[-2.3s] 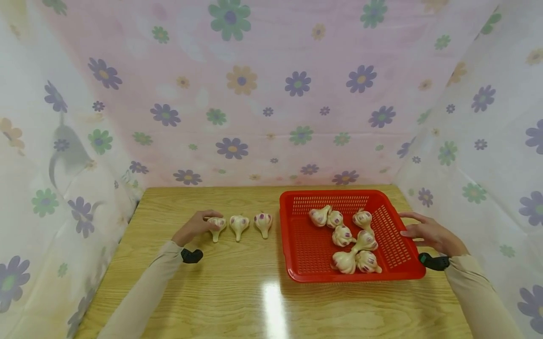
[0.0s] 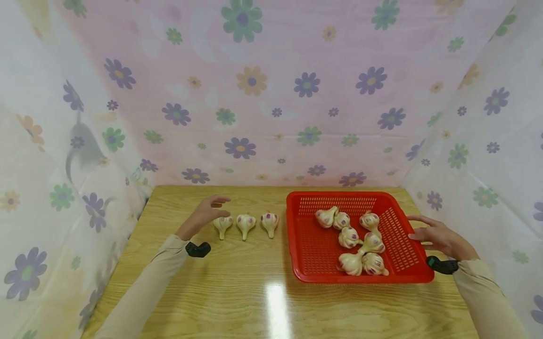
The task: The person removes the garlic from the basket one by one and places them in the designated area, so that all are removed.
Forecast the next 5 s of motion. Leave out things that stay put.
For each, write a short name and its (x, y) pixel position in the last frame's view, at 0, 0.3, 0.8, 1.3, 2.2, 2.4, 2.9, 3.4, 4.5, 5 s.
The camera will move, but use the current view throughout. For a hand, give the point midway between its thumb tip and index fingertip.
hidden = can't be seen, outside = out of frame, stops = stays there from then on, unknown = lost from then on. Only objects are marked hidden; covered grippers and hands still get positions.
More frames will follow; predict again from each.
left hand: (236, 207) (250, 204) (276, 204) (297, 207) (324, 207) (327, 207) (331, 213) (335, 219) stops

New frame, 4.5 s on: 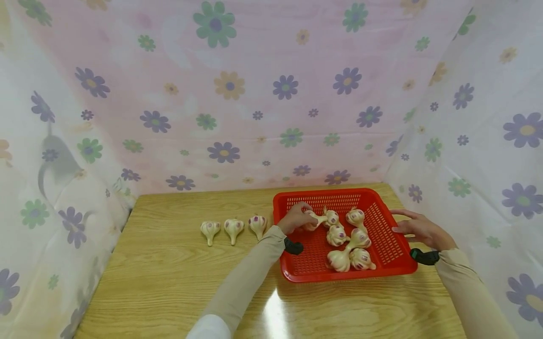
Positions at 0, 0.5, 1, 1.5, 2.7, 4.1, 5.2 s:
white garlic bulb with purple marks: (312, 220) (314, 217) (314, 214) (305, 210) (264, 219) (207, 222) (187, 221)
left hand: (321, 217) (321, 213) (321, 210) (311, 206) (269, 215) (215, 216) (195, 216)

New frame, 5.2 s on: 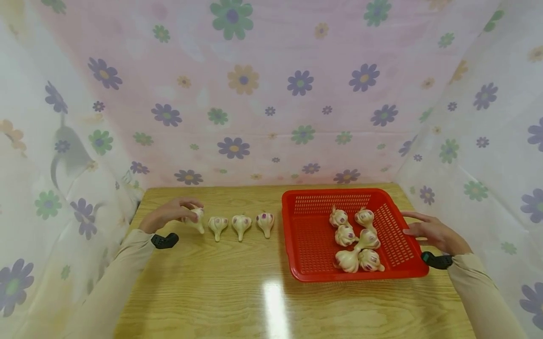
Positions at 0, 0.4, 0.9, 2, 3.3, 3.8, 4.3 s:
left hand: (204, 212) (203, 216) (204, 215) (200, 219) (202, 208) (229, 200) (258, 198)

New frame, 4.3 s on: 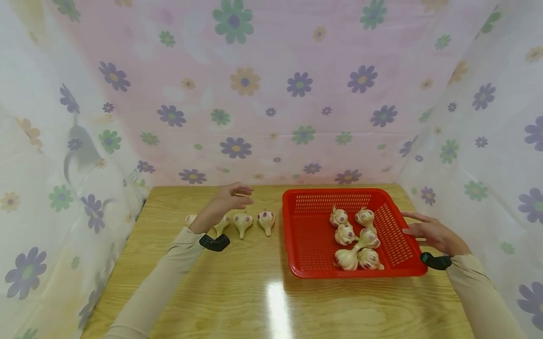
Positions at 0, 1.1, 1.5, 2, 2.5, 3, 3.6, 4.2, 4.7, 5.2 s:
white garlic bulb with purple marks: (339, 217) (339, 217) (339, 217) (339, 217) (341, 218) (340, 218) (341, 220) (342, 212) (333, 205) (316, 215)
left hand: (258, 195) (307, 202) (320, 202) (334, 210) (344, 213) (347, 212) (348, 216) (349, 209) (339, 204) (322, 212)

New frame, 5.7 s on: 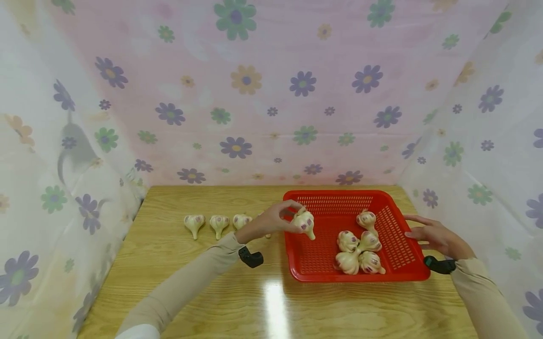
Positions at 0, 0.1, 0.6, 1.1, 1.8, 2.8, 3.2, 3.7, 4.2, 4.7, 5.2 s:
white garlic bulb with purple marks: (304, 221) (302, 222) (293, 223) (282, 228) (260, 233) (229, 225) (216, 221) (207, 221) (196, 219) (185, 218) (171, 217)
left hand: (309, 221) (307, 221) (297, 222) (286, 227) (264, 231) (231, 221) (218, 217) (210, 217) (200, 215) (188, 214) (176, 213)

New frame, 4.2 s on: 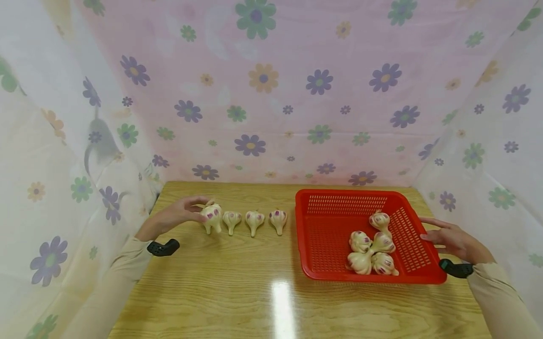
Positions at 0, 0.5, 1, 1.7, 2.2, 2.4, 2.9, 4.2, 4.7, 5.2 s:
white garlic bulb with purple marks: (211, 214) (199, 213) (186, 213) (182, 215) (183, 217) stops
left hand: (214, 211) (203, 209) (192, 208) (190, 210) (191, 210) (193, 211) (190, 213) (187, 205) (205, 194) (236, 196)

